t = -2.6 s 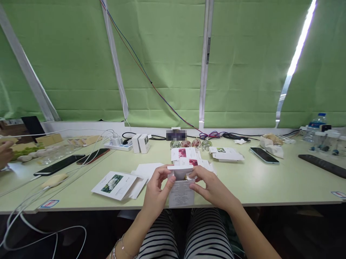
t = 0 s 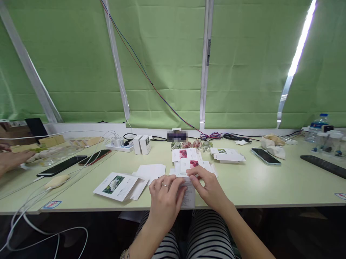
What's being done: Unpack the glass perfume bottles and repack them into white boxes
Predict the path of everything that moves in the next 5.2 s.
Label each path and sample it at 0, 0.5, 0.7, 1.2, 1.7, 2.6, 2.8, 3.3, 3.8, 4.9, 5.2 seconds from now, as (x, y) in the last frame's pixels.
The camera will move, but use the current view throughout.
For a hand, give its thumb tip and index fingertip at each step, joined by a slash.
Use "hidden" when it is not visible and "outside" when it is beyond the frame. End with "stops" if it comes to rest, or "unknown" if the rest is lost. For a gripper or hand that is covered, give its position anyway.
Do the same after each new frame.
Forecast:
filled white perfume box: (185, 193) (185, 193) (185, 194) (185, 194) (185, 196) (151, 140) (152, 145) (152, 145) (153, 144) (150, 145) (150, 145)
white box with green floral print: (118, 187) (118, 187) (118, 187) (118, 187) (118, 187) (118, 187) (118, 187) (118, 187) (118, 187) (119, 201) (123, 196)
left hand: (181, 185)/(184, 182) (180, 185)/(185, 183) (178, 186)/(185, 183) (180, 186)/(185, 183) (185, 196)/(179, 186) (153, 139)/(150, 135) (154, 145)/(151, 139) (152, 147)/(149, 139) (153, 146)/(150, 138) (105, 210)/(118, 192) (100, 206)/(113, 203)
right hand: (192, 177)/(187, 178) (192, 175)/(188, 176) (192, 177)/(188, 180) (192, 179)/(183, 181) (190, 186)/(183, 186) (222, 174)/(215, 175) (223, 173)/(216, 174) (224, 172)/(216, 174) (225, 172)/(218, 174) (206, 197)/(202, 191) (203, 198)/(200, 191)

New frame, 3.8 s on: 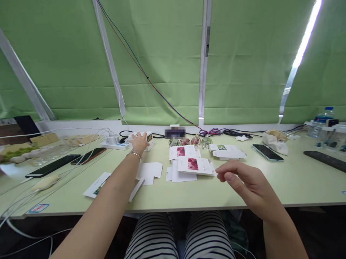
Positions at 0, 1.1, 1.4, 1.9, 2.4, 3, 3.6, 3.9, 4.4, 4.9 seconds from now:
white box with green floral print: (105, 186) (105, 207) (104, 206) (142, 216) (142, 211) (153, 205) (154, 201) stops
left hand: (149, 143)/(145, 135) (94, 214)/(109, 194) (85, 213)/(100, 209) (142, 233)/(150, 217) (142, 232)/(153, 195) (150, 219)/(158, 186) (152, 212)/(157, 184) stops
right hand: (226, 174)/(218, 177) (204, 200)/(200, 192) (200, 202)/(197, 192) (173, 237)/(167, 207) (171, 233)/(169, 204) (179, 221)/(178, 193) (187, 206)/(180, 188) (185, 200)/(179, 185) (185, 200)/(179, 186) (192, 217)/(183, 181)

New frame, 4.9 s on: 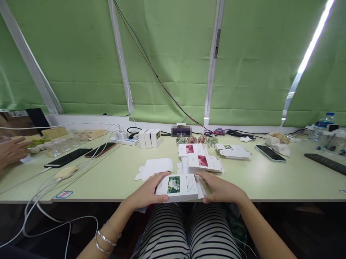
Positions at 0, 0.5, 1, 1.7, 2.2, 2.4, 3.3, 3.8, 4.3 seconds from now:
white box with green floral print: (177, 187) (178, 188) (177, 187) (177, 188) (177, 187) (177, 188) (172, 180) (167, 184) (122, 154)
left hand: (169, 198)/(171, 174) (169, 198)/(172, 175) (169, 199)/(171, 175) (168, 199)/(171, 175) (168, 199)/(171, 175) (168, 198)/(171, 175) (159, 201)/(166, 168) (167, 194)/(170, 182) (131, 164)/(119, 164)
right hand: (206, 204)/(195, 174) (199, 203)/(191, 175) (199, 197)/(194, 176) (202, 193)/(193, 175) (197, 186)/(191, 178) (196, 186)/(191, 178) (184, 203)/(181, 176) (180, 195)/(178, 182) (182, 193)/(179, 185)

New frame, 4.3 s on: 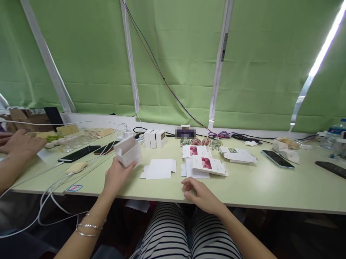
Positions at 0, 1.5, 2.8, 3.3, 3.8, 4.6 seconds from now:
white box with green floral print: (129, 153) (133, 159) stops
plain white cardboard insert: (159, 168) (162, 168) (176, 191) (174, 191) stops
left hand: (137, 163)/(126, 162) (158, 177)/(158, 169) (162, 202)/(170, 195) (167, 205)/(171, 174) (170, 206)/(172, 176) (166, 203)/(168, 170)
right hand: (186, 194)/(182, 186) (186, 193)/(183, 191) (180, 217)/(180, 180) (184, 209)/(180, 181) (184, 206)/(182, 176) (184, 204)/(184, 175)

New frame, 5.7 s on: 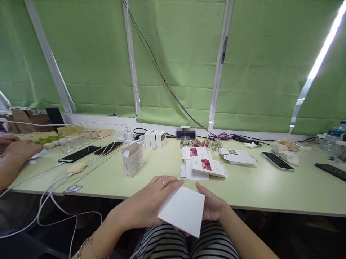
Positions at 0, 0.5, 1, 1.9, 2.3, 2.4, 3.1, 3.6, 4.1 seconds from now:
white box with green floral print: (133, 160) (133, 160) (133, 160) (133, 160) (133, 160) (133, 160) (133, 160) (133, 160) (152, 169)
plain white cardboard insert: (183, 210) (181, 186) (172, 191) (173, 189) (173, 190) (173, 190) (173, 193) (178, 181) (183, 165)
left hand: (167, 216)/(184, 182) (165, 185)/(167, 158) (162, 191)/(158, 162) (165, 203)/(167, 171) (165, 206)/(168, 177) (165, 206)/(168, 178) (164, 209)/(168, 180) (147, 167)/(131, 144) (155, 176)/(149, 163)
right hand: (194, 179)/(175, 203) (192, 200)/(180, 177) (178, 211)/(181, 176) (184, 207)/(184, 176) (186, 210)/(185, 173) (189, 210)/(187, 172) (185, 213)/(182, 178) (189, 203)/(188, 172) (181, 183)/(184, 162)

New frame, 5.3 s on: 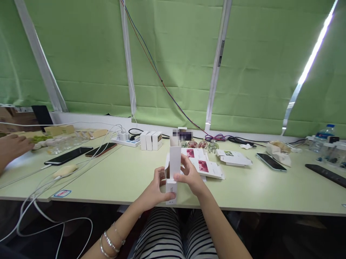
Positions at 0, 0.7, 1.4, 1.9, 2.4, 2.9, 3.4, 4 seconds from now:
plain white cardboard insert: (175, 158) (175, 159) (182, 150) (177, 154) (175, 159) (175, 160) stops
left hand: (174, 192)/(167, 170) (176, 194)/(170, 171) (177, 195)/(169, 171) (179, 193)/(172, 169) (180, 191)/(172, 167) (180, 194)/(172, 170) (179, 195)/(174, 172) (181, 197)/(174, 170)
right hand: (173, 176)/(175, 154) (173, 179)/(175, 157) (179, 171)/(180, 153) (176, 175)/(182, 152) (175, 178)/(179, 155) (176, 181)/(179, 161) (175, 184)/(183, 157) (177, 166)/(173, 146)

